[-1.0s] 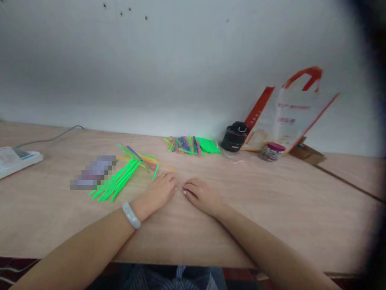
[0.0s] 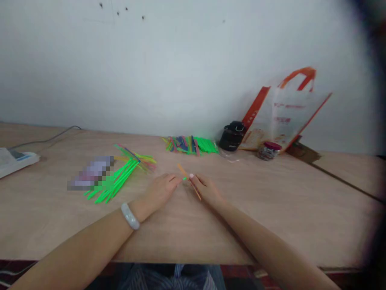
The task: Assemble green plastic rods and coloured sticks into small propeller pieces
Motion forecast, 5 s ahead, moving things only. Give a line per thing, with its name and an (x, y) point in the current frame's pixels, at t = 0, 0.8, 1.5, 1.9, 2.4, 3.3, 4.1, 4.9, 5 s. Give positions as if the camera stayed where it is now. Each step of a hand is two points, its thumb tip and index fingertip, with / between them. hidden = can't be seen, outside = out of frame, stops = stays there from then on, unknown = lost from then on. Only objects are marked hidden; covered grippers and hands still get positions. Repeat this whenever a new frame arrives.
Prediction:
orange propeller blade: (189, 181) (185, 182) (185, 180) (185, 180) (199, 174) stops
green plastic rod: (166, 187) (159, 191) (165, 189) (169, 188) (160, 184) stops
blue propeller blade: (135, 157) (135, 157) (135, 157) (135, 157) (135, 157) (135, 157) (145, 156) (170, 160) (175, 165)
green plastic rod: hidden hidden hidden hidden hidden hidden (133, 177) (154, 171) (159, 175)
left hand: (177, 184)/(182, 182) (181, 184)/(181, 185) (180, 181)/(177, 190) (180, 184)/(176, 192) (173, 184)/(178, 181) (157, 165)/(155, 165) (140, 168)/(135, 167) (158, 167)/(157, 167) (163, 172)/(162, 171)
right hand: (191, 175)/(192, 185) (183, 180)/(185, 186) (183, 178)/(186, 185) (187, 176)/(187, 182) (199, 173)/(198, 174) (201, 173)/(200, 172) stops

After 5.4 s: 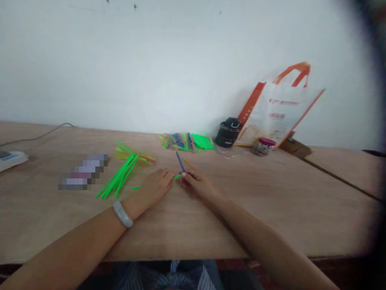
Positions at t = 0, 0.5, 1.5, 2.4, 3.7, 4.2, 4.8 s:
blue propeller blade: (183, 172) (179, 175) (205, 160) (197, 169) stops
green plastic rod: (166, 183) (167, 185) (149, 182) (155, 187) (153, 185) hidden hidden
yellow propeller blade: hidden hidden hidden hidden hidden (175, 169) (180, 181)
green plastic rod: hidden hidden hidden hidden hidden (156, 173) (162, 189)
left hand: (172, 180)/(173, 179) (175, 181)/(177, 181) (168, 174)/(169, 176) (169, 183)/(173, 181) (134, 161)/(134, 159) (163, 171)/(167, 168) (173, 183)/(175, 186)
right hand: (183, 173)/(182, 181) (177, 178)/(179, 183) (203, 159)/(201, 165) (197, 171)/(198, 170) (196, 169)/(197, 165) (188, 167)/(183, 172) (178, 180)/(181, 185)

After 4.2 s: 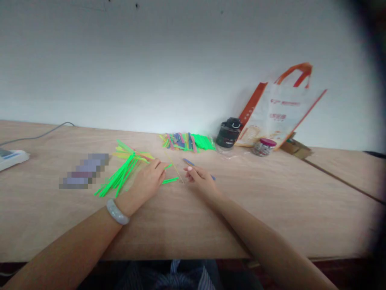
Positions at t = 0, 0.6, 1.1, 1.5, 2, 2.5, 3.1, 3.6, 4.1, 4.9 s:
yellow propeller blade: (176, 168) (181, 181) (180, 179) (202, 164) (196, 166) (196, 165) hidden hidden hidden hidden
green plastic rod: (157, 173) (163, 189) (155, 191) (154, 189) (153, 185) (154, 185) (154, 184) (154, 184) hidden hidden
green propeller blade: hidden hidden hidden hidden hidden (130, 150) (130, 150) (135, 150) (183, 178) (180, 178)
left hand: (164, 171)/(168, 168) (174, 183)/(175, 185) (175, 182)/(175, 184) (175, 180)/(177, 182) (168, 181)/(174, 181) (170, 182)/(175, 179) (134, 159)/(132, 156) (134, 155)/(134, 154) (174, 181)/(177, 180) (174, 182)/(175, 184)
right hand: (189, 167)/(184, 172) (178, 179)/(181, 185) (178, 178)/(182, 185) (200, 162)/(197, 164) (196, 168)/(196, 167) (196, 168)/(197, 165) (196, 168)/(197, 163) (196, 167)/(194, 162) (179, 178)/(180, 185) (178, 179)/(181, 186)

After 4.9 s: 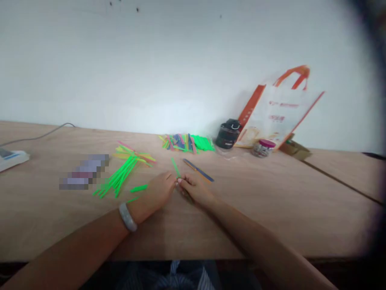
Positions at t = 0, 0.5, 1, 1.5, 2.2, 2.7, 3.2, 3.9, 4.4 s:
green propeller blade: (180, 179) (181, 175) (204, 167) (199, 169) stops
green plastic rod: (154, 191) (163, 186) (160, 188) (155, 187) (155, 186) (155, 186) hidden hidden hidden
green propeller blade: hidden hidden hidden hidden hidden (137, 155) (182, 178) (181, 178) (206, 164)
left hand: (174, 182)/(175, 184) (175, 179)/(176, 182) (177, 186)/(181, 184) (168, 183)/(171, 179) (161, 172)/(161, 168) (137, 161)/(135, 161) (174, 183)/(175, 184) (174, 182)/(175, 183) (173, 185)/(179, 184)
right hand: (178, 180)/(181, 186) (180, 175)/(182, 182) (204, 164)/(202, 167) (196, 170)/(198, 168) (197, 169)/(197, 164) (190, 171)/(188, 166) (179, 178)/(180, 186) (178, 178)/(181, 185) (206, 162)/(203, 163)

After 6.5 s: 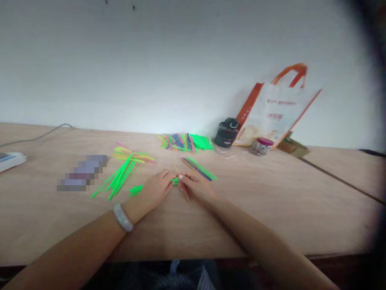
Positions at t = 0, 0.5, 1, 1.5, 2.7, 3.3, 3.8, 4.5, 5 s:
orange propeller blade: (182, 179) (179, 180) (179, 179) (204, 162) (194, 165) hidden hidden hidden hidden
pink propeller blade: (129, 151) (129, 151) (129, 151) (129, 151) (129, 151) (129, 152) (178, 168) (177, 179) (194, 166)
green plastic rod: hidden hidden hidden hidden hidden hidden (150, 178) (156, 188) (154, 181)
left hand: (173, 182)/(176, 180) (173, 182)/(174, 184) (173, 180)/(174, 184) (172, 179)/(172, 183) (166, 179)/(169, 175) (127, 158)/(131, 155) (163, 172)/(169, 167) (173, 180)/(172, 183) (168, 177)/(169, 180)
right hand: (178, 176)/(181, 184) (175, 180)/(179, 185) (177, 177)/(180, 184) (201, 158)/(199, 162) (194, 168)/(195, 163) (188, 172)/(187, 165) (184, 169)/(179, 174) (176, 178)/(176, 185) (192, 164)/(188, 166)

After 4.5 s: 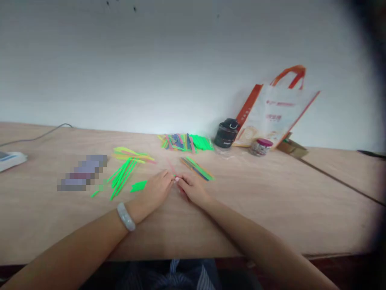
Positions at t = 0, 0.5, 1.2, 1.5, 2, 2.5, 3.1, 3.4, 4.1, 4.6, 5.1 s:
pink propeller blade: (177, 179) (194, 166) (193, 166) hidden hidden hidden hidden hidden hidden hidden hidden
orange propeller blade: hidden hidden hidden hidden (131, 157) (180, 172) (176, 178) (175, 178) (177, 175) (198, 160) (198, 166)
left hand: (173, 180)/(172, 183) (169, 177)/(169, 180) (170, 183)/(174, 177) (164, 174)/(166, 170) (127, 161)/(128, 160) (167, 177)/(172, 174) (172, 182)/(172, 182) (172, 181)/(172, 184) (172, 177)/(171, 185) (170, 176)/(168, 186) (170, 186)/(173, 177)
right hand: (177, 178)/(176, 185) (192, 164)/(188, 166) (196, 165)/(196, 167) (186, 170)/(183, 171) (180, 175)/(179, 179) (180, 169)/(177, 180) (173, 177)/(175, 183) (173, 178)/(176, 184) (175, 174)/(177, 181) (197, 157)/(192, 161) (198, 164)/(197, 166)

